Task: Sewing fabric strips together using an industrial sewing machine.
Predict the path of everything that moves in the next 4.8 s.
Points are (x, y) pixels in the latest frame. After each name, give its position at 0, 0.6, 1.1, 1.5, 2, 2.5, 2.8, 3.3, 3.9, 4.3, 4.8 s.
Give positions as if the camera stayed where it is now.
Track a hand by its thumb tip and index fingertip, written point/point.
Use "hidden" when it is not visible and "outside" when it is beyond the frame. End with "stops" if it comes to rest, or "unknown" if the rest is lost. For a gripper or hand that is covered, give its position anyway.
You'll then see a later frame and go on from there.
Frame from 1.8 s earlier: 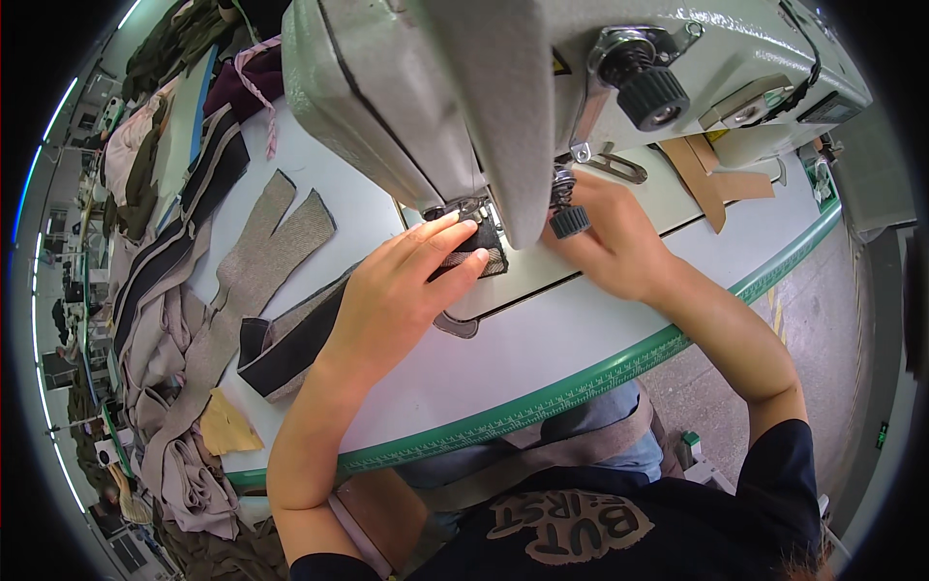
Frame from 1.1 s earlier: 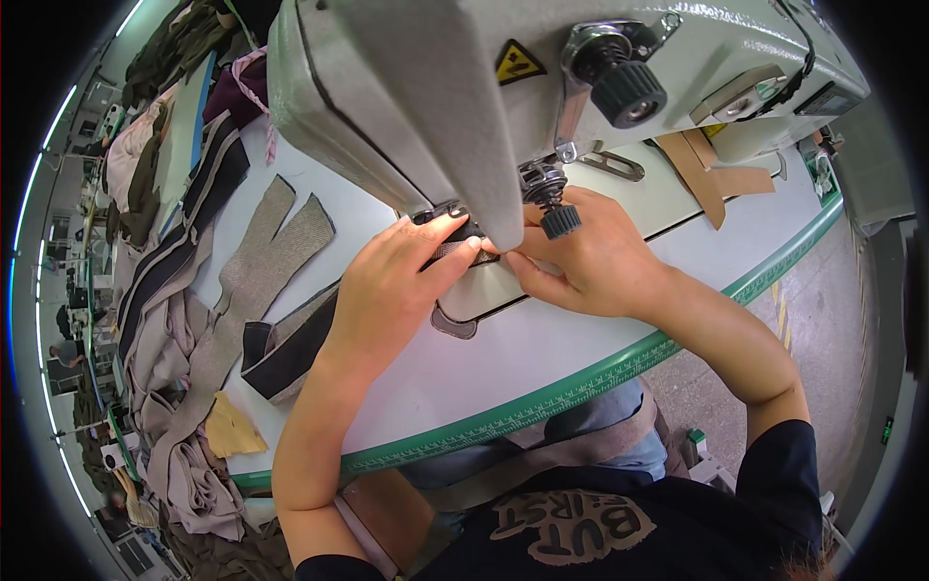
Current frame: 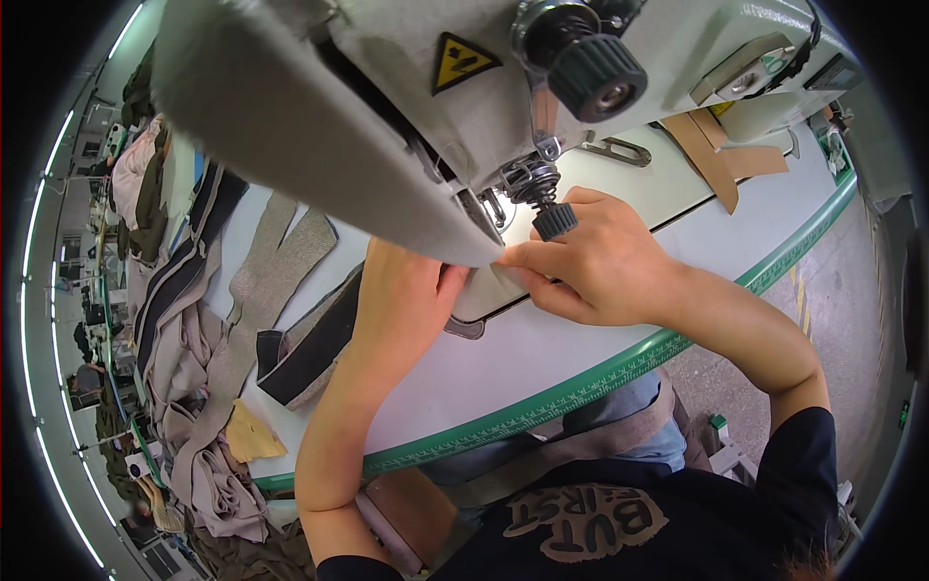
left hand: (467, 259)/(457, 237) (467, 262)/(457, 245) (460, 274)/(476, 249) (459, 285)/(474, 254) (460, 278)/(481, 248) (450, 275)/(475, 245) (445, 268)/(464, 243) (449, 265)/(467, 241) (443, 260)/(456, 243) (443, 253)/(454, 237) (432, 243)/(442, 233)
right hand: (536, 272)/(508, 258) (532, 281)/(507, 261) (536, 281)/(516, 270) (541, 268)/(536, 259) (538, 274)/(502, 249) (534, 267)/(511, 244) (531, 262)/(509, 237) (535, 262)/(511, 236) (530, 254)/(500, 226) (530, 235)/(518, 219) (549, 198)/(561, 187)

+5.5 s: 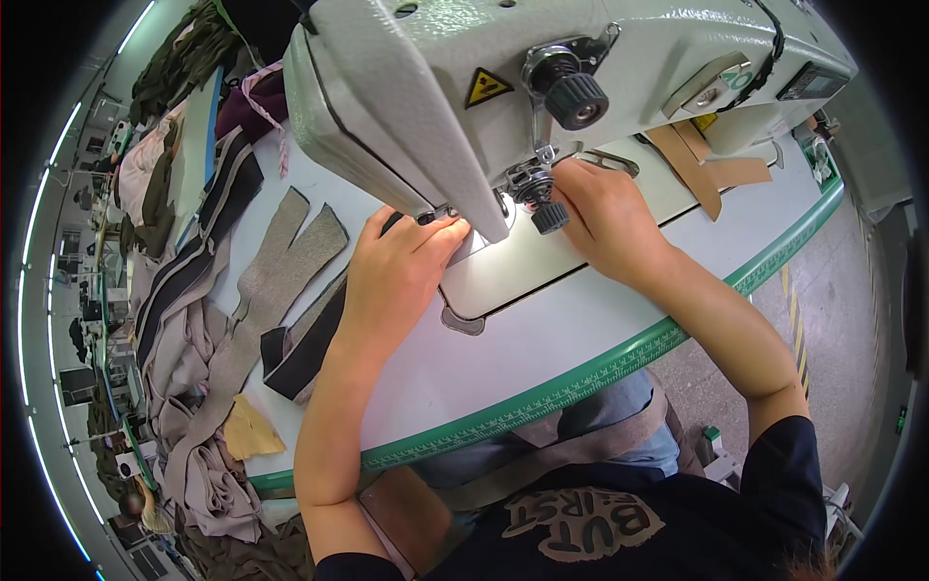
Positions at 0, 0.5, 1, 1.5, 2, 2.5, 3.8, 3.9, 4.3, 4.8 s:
black and grey layered fabric strip: (309, 349) (310, 348) (321, 334) (349, 377) (333, 406) (315, 412) (314, 435) (304, 440) (172, 537) outside
grey ribbed fabric strip: (264, 301) (264, 301) (264, 301) (264, 301) (264, 301) (264, 301) (264, 301) (264, 301) (264, 301) (250, 331)
left hand: (446, 249)/(462, 227) (447, 248)/(463, 224) (439, 222)/(426, 210) (471, 334)/(463, 328) (403, 372)/(406, 343) (384, 393)/(370, 353) (355, 482)/(366, 416) (319, 499)/(329, 428) (105, 533)/(78, 501) unknown
right hand: (550, 198)/(559, 195) (550, 210)/(546, 201) (557, 207)/(554, 203) (518, 337)/(514, 298) (451, 368)/(469, 363) (431, 373)/(449, 379) (424, 464)/(439, 438) (419, 476)/(429, 448) (397, 466)/(408, 446) (281, 275)/(284, 256)

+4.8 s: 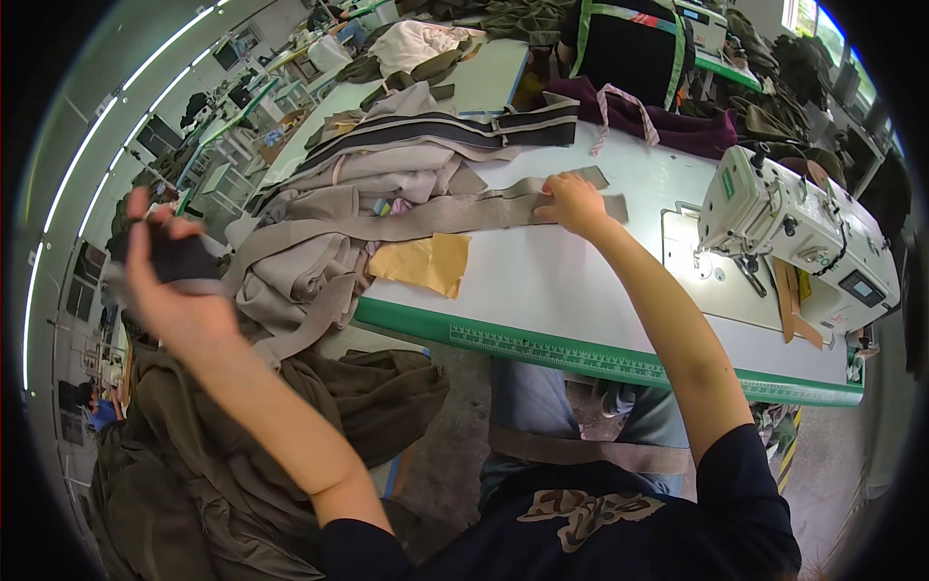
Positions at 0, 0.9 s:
black and grey layered fabric strip: (181, 261) (312, 299)
grey ribbed fabric strip: (428, 218) (407, 277)
left hand: (127, 234)/(128, 203) (486, 392)/(477, 367)
right hand: (536, 201)/(544, 194) (399, 228)/(373, 261)

